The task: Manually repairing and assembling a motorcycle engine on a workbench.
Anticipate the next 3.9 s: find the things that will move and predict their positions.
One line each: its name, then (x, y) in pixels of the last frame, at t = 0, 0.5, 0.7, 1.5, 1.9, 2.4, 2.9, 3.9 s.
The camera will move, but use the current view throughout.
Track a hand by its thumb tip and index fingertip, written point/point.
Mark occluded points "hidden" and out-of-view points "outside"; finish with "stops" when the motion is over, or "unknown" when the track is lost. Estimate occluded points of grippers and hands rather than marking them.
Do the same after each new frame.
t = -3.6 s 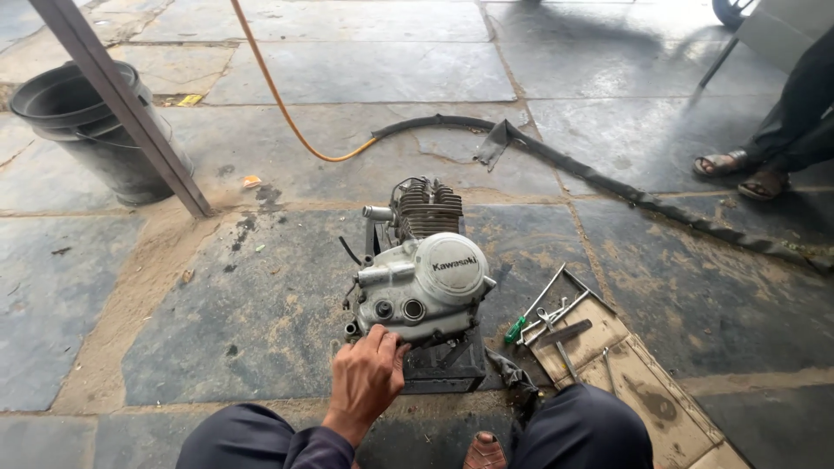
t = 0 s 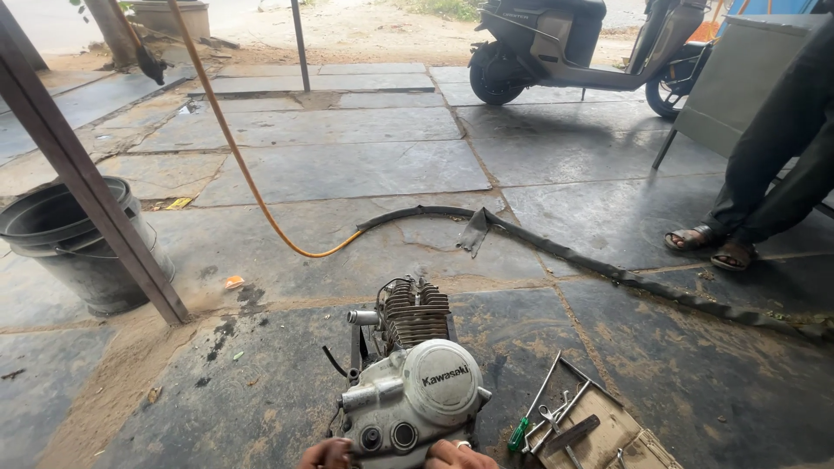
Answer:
engine cover bolt: hidden hidden hidden hidden hidden (426, 467) (444, 464) (451, 468)
left hand: (325, 438)/(333, 442) (355, 461)/(347, 463) (358, 461)/(344, 468) outside/(345, 465) outside outside outside outside
right hand: (430, 465)/(434, 466) outside/(438, 460) (435, 468)/(445, 461) outside/(441, 465) outside/(434, 463) outside/(431, 468) outside/(443, 461) outside/(455, 468)

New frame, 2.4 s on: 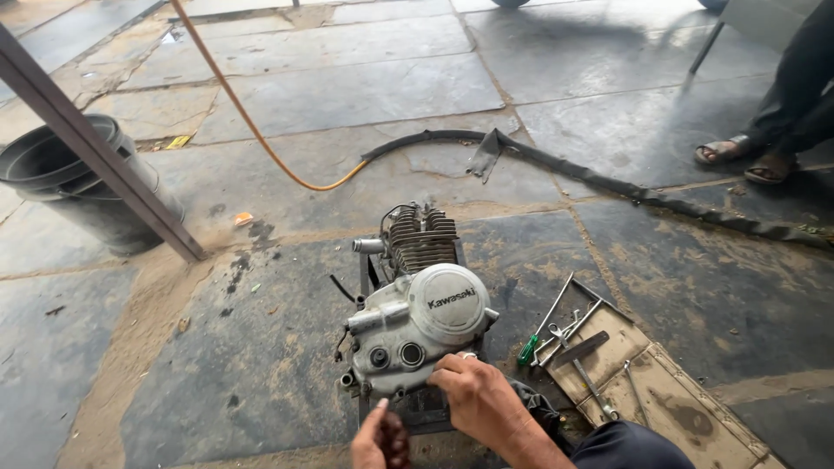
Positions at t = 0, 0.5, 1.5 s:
bunch of dark engine bolts: (390, 436) (424, 457) (424, 455)
engine cover bolt: (431, 382) (448, 379) (455, 382)
left hand: (380, 403)/(387, 429) (414, 417)/(433, 439) (411, 416)/(437, 446)
right hand: (445, 389)/(436, 383) (449, 392)/(447, 377) (457, 396)/(459, 383)

